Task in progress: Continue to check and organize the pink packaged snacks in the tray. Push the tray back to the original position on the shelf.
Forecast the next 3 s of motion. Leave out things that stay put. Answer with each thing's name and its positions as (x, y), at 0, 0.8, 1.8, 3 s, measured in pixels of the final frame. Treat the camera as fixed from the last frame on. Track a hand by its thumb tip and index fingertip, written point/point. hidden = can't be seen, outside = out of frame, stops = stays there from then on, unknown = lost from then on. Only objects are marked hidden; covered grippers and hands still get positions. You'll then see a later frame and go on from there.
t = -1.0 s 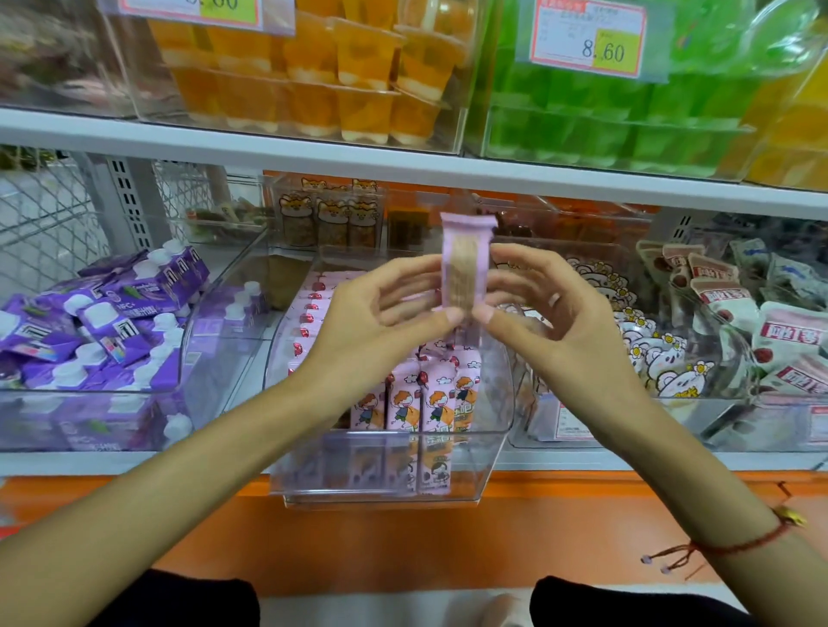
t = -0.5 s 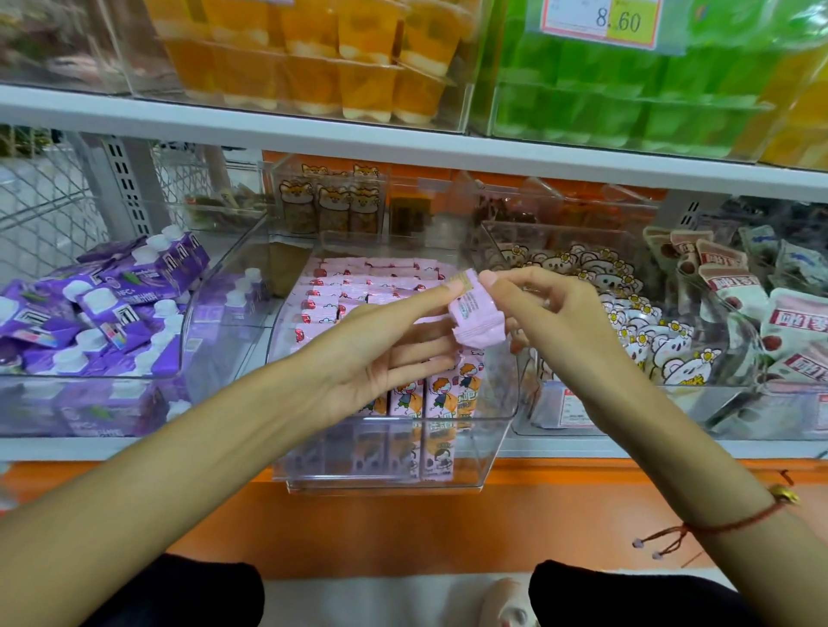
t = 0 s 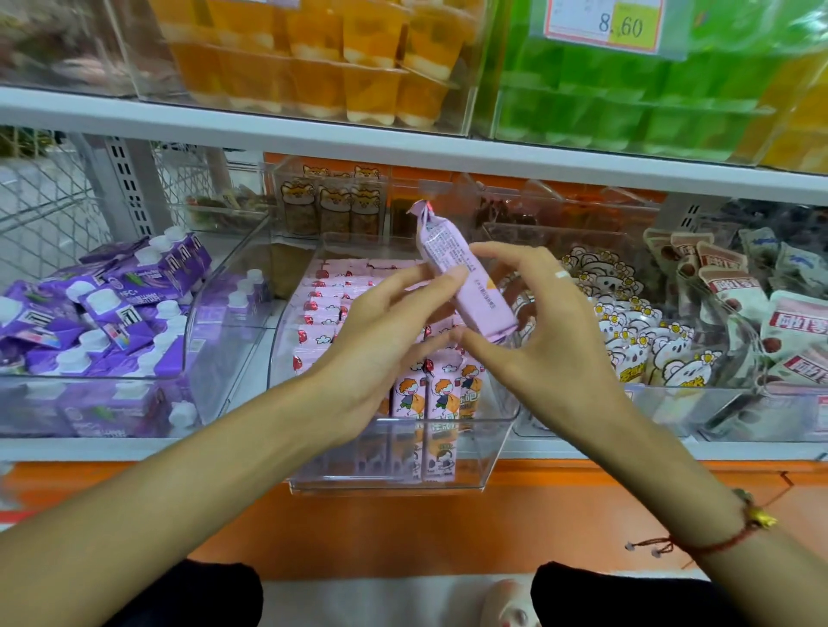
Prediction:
pink wrapped snack bar: (464, 273) (475, 360) hidden hidden
clear plastic tray of pink snacks: (392, 378) (392, 378) (385, 370) (370, 340)
left hand: (457, 273)/(463, 262) (448, 376)/(453, 343) (301, 330)/(326, 324) (283, 284)/(309, 265)
right hand: (455, 326)/(463, 250) (464, 341)/(463, 299) (439, 442)/(438, 435) (470, 320)/(478, 323)

